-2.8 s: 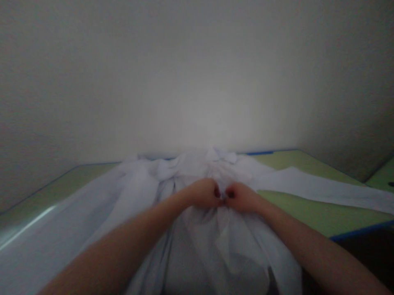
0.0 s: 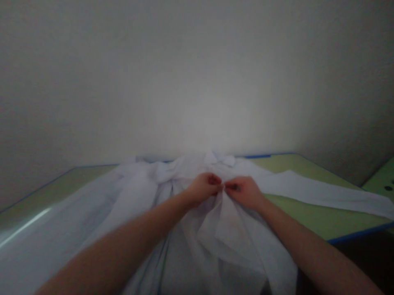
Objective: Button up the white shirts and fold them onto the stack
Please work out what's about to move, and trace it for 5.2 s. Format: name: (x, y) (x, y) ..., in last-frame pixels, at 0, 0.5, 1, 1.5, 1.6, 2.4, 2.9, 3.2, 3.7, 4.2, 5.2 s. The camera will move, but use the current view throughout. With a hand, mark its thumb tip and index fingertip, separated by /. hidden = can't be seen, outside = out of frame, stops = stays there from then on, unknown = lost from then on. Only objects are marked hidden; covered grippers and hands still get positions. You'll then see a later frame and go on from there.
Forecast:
right hand: (227, 191)/(222, 188) (226, 193)/(223, 191) (226, 192)/(225, 192) (226, 191)/(225, 190) (225, 192)/(224, 191) (227, 193)/(230, 197) (227, 190)/(230, 194) (228, 188)/(228, 190) (229, 192)/(229, 194) (229, 191)/(230, 195) (226, 192)/(229, 192)

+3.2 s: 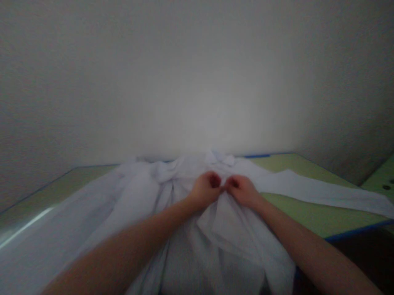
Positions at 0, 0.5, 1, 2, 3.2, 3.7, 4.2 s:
white long-sleeved shirt: (225, 218) (226, 219) (226, 219) (226, 218) (238, 238) (231, 242) (222, 252)
right hand: (227, 187)/(227, 189) (228, 191)/(228, 193) (228, 190)/(229, 194) (226, 191)/(229, 191) outside (287, 294)/(282, 284) (169, 238)/(170, 223)

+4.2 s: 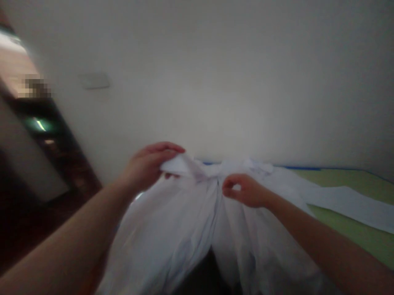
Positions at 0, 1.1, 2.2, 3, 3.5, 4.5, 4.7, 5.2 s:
white long-sleeved shirt: (255, 225) (255, 216) (254, 215) (254, 218) stops
left hand: (176, 156)/(182, 154) (248, 166)/(247, 162) (250, 174)/(248, 174) (252, 176)/(250, 177) (252, 174)/(250, 173) (251, 175)/(254, 175) (251, 176)/(253, 176) (250, 179)/(251, 180)
right hand: (224, 195)/(223, 191) (254, 174)/(254, 173) (254, 177)/(257, 176) (252, 182)/(253, 182) (253, 179)/(253, 180) (255, 176)/(256, 176) (255, 178)/(255, 177) (255, 180)/(255, 180)

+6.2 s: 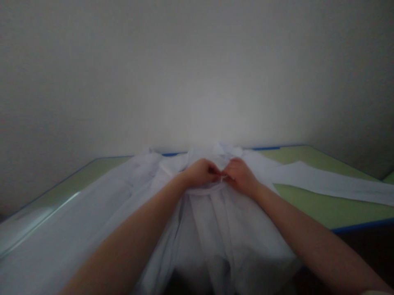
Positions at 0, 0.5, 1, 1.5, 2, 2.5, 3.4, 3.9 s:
left hand: (218, 178)/(219, 179) (219, 177)/(218, 182) (223, 176)/(220, 180) (220, 176)/(219, 180) (219, 171)/(220, 177) (221, 172)/(220, 177) (226, 174)/(227, 168) (223, 165)/(220, 164)
right hand: (224, 179)/(222, 178) (222, 182)/(222, 180) (224, 181)/(226, 180) (224, 181)/(224, 181) (222, 175)/(223, 174) (225, 177)/(227, 177) (228, 178)/(225, 167) (230, 165)/(228, 166)

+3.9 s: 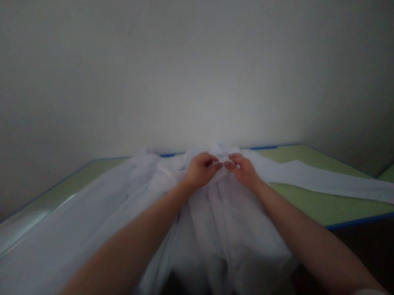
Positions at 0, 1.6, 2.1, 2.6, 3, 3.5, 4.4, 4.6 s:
left hand: (220, 164)/(218, 163) (213, 199)/(213, 194) (229, 200)/(236, 194) (224, 170)/(226, 168) (212, 169)/(212, 154) (208, 171)/(209, 162) (202, 182)/(206, 170) (206, 174)/(206, 170)

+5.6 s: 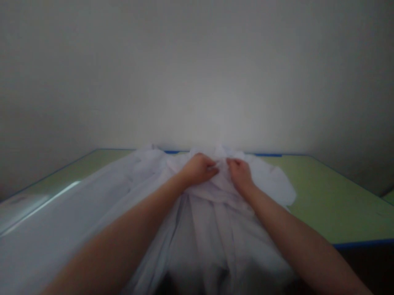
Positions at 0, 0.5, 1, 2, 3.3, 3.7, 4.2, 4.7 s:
right hand: (228, 159)/(227, 169) (225, 161)/(225, 169) (220, 166)/(219, 169) (219, 172)/(220, 176) (218, 175)/(216, 173) (219, 174)/(218, 173) (219, 175)/(219, 175) (221, 170)/(221, 171)

